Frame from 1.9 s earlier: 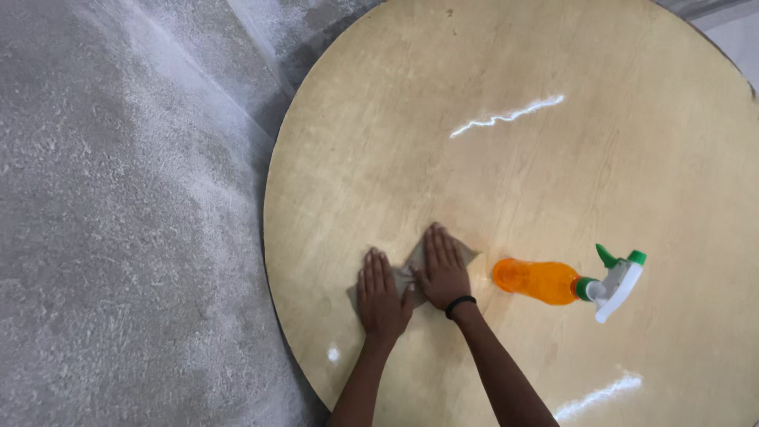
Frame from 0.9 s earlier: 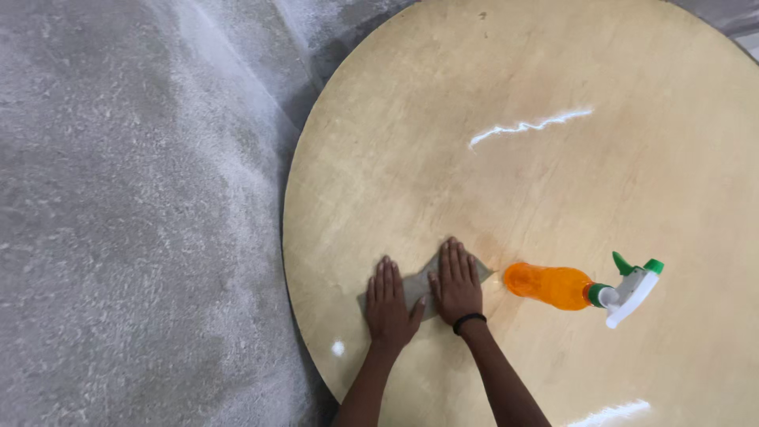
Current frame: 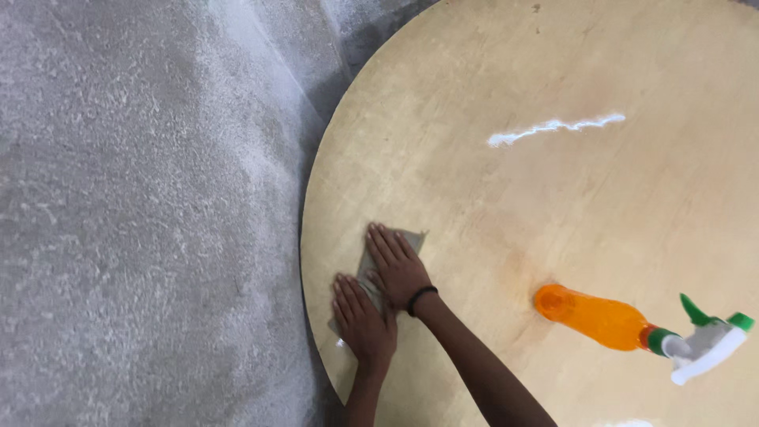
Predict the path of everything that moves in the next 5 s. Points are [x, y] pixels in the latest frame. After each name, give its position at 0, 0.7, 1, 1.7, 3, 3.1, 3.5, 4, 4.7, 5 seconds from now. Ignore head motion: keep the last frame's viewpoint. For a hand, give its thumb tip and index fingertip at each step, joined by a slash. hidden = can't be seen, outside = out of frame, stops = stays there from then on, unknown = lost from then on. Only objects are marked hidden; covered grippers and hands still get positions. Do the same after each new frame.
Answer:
gray-brown cleaning cloth: [375, 285] [429, 143] [368, 214] [470, 133] [381, 224] [375, 263] [443, 277] [385, 247] [455, 251] [404, 218]
left hand: [392, 301]/[348, 277] [430, 152]/[395, 113] [375, 229]/[337, 197] [469, 143]/[444, 97] [386, 238]/[347, 205] [381, 275]/[343, 247] [447, 301]/[428, 257] [386, 261]/[348, 232] [460, 268]/[438, 226] [410, 232]/[372, 205]
right hand: [368, 272]/[371, 233] [438, 125]/[465, 100] [372, 214]/[378, 173] [488, 112]/[521, 93] [384, 213]/[399, 179] [379, 254]/[390, 217] [448, 269]/[471, 237] [388, 242]/[404, 206] [457, 244]/[479, 211] [403, 206]/[425, 172]

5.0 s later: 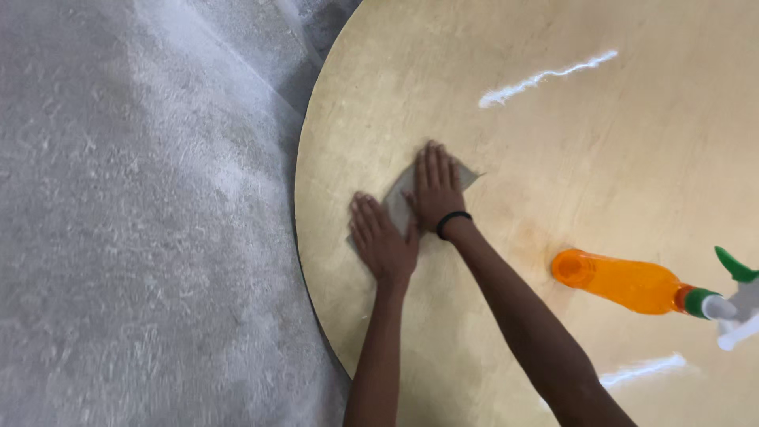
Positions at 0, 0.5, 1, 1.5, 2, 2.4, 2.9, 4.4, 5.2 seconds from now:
gray-brown cleaning cloth: [407, 205] [455, 346] [463, 223] [432, 385] [446, 260] [422, 334] [493, 321] [442, 339] [580, 310]
left hand: [414, 220]/[370, 196] [467, 366]/[425, 331] [469, 236]/[422, 202] [451, 400]/[409, 369] [458, 283]/[419, 249] [441, 360]/[400, 337] [510, 348]/[477, 304] [460, 358]/[416, 335] [588, 339]/[557, 293]
right hand: [404, 191]/[424, 152] [455, 342]/[467, 302] [465, 207]/[494, 174] [432, 382]/[424, 344] [444, 250]/[458, 211] [427, 338]/[417, 296] [498, 323]/[495, 283] [445, 334]/[432, 295] [581, 288]/[616, 260]

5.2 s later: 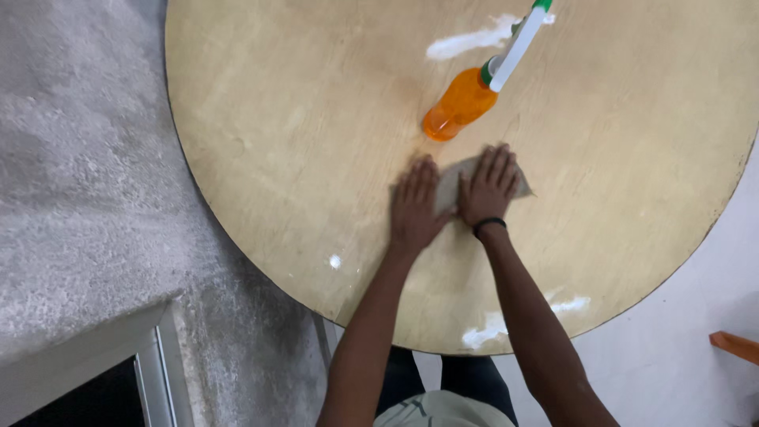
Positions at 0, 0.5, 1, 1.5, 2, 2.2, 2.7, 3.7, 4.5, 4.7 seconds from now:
gray-brown cleaning cloth: [457, 190] [418, 310] [475, 215] [405, 278] [519, 248] [464, 233] [437, 313] [419, 303] [408, 280] [429, 324]
left hand: [458, 211]/[432, 163] [420, 330]/[398, 287] [473, 227]/[446, 182] [414, 293]/[385, 253] [519, 270]/[501, 220] [470, 248]/[436, 203] [449, 327]/[415, 283] [411, 314]/[388, 285] [404, 292]/[369, 262] [430, 340]/[401, 301]
right hand: [463, 175]/[494, 149] [416, 308]/[432, 272] [483, 200]/[517, 180] [404, 276]/[407, 241] [517, 241]/[540, 217] [463, 226]/[483, 193] [434, 317]/[443, 280] [415, 313]/[418, 276] [405, 281]/[412, 246] [427, 335]/[431, 300]

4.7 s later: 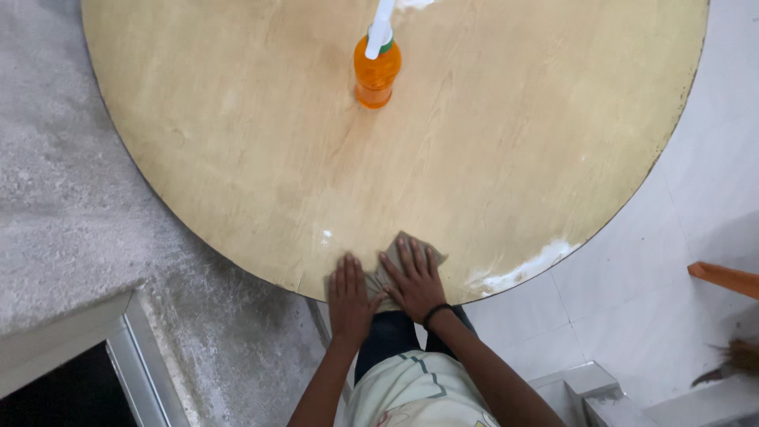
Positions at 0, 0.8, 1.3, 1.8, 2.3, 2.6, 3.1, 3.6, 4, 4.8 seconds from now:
gray-brown cleaning cloth: [384, 276] [398, 241] [511, 246] [432, 229] [537, 246] [489, 182] [487, 280] [523, 172] [467, 251] [473, 168]
left hand: [386, 291]/[354, 258] [396, 255]/[356, 233] [514, 262]/[486, 222] [429, 242]/[387, 229] [535, 258]/[519, 220] [480, 189]/[450, 158] [482, 298]/[455, 271] [513, 178]/[484, 144] [472, 278]/[435, 259] [471, 182]/[421, 148]
right hand: [384, 287]/[384, 253] [393, 243]/[393, 207] [505, 248]/[527, 216] [431, 238]/[430, 202] [528, 254]/[546, 219] [480, 186]/[491, 150] [486, 296]/[493, 256] [520, 174]/[543, 139] [470, 263]/[464, 226] [476, 171]/[490, 135]

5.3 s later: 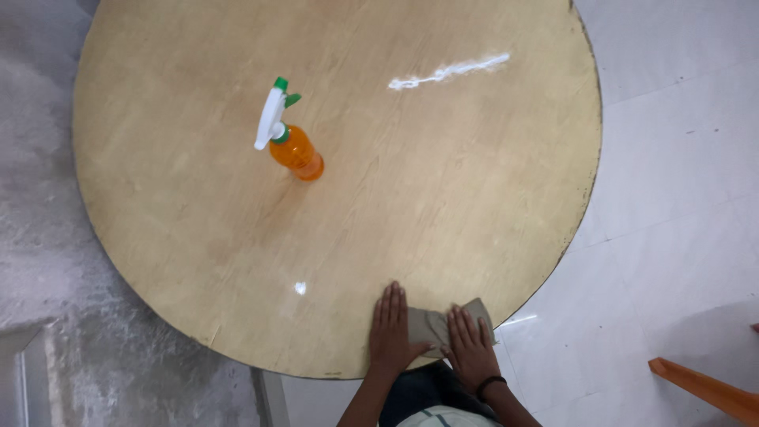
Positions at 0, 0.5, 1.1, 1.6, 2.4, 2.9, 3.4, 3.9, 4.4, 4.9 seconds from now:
gray-brown cleaning cloth: [434, 331] [433, 224] [450, 311] [409, 207] [501, 246] [390, 225] [506, 290] [466, 132] [401, 256] [479, 327]
left hand: [434, 346]/[398, 289] [429, 225]/[388, 184] [448, 326]/[401, 296] [404, 212]/[355, 192] [496, 250]/[464, 210] [390, 234]/[344, 217] [508, 309]/[488, 265] [462, 136]/[427, 109] [417, 269]/[380, 259] [483, 343]/[441, 329]
right hand: [444, 348]/[452, 314] [441, 210]/[462, 185] [450, 307]/[482, 270] [408, 197]/[441, 164] [503, 244]/[541, 213] [389, 221]/[409, 174] [506, 293]/[530, 248] [468, 125]/[500, 88] [403, 261]/[395, 215] [514, 340]/[489, 301]

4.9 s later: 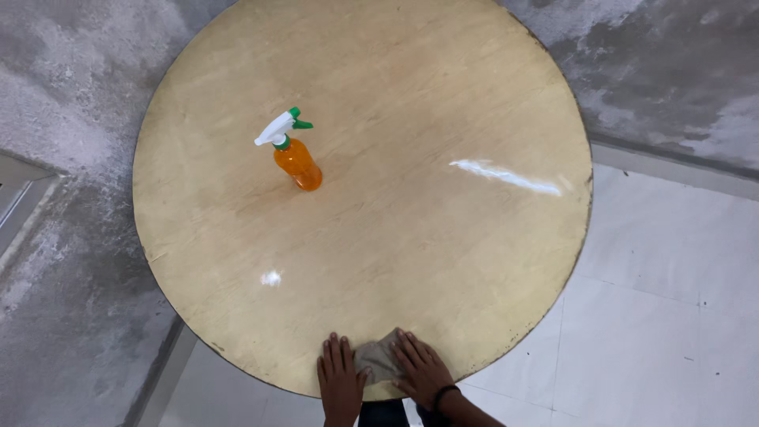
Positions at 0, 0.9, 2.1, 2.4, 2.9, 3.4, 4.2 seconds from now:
gray-brown cleaning cloth: [378, 361] [405, 372] [436, 316] [440, 304] [434, 299] [508, 274] [466, 190]
left hand: [369, 371]/[343, 338] [378, 413]/[378, 404] [426, 367]/[421, 363] [433, 326]/[411, 309] [424, 284]/[411, 263] [509, 264]/[503, 237] [459, 177]/[441, 155]
right hand: [393, 383]/[394, 341] [444, 368]/[419, 348] [501, 353]/[511, 339] [445, 329]/[452, 293] [427, 295]/[419, 269] [506, 265]/[514, 238] [462, 186]/[461, 159]

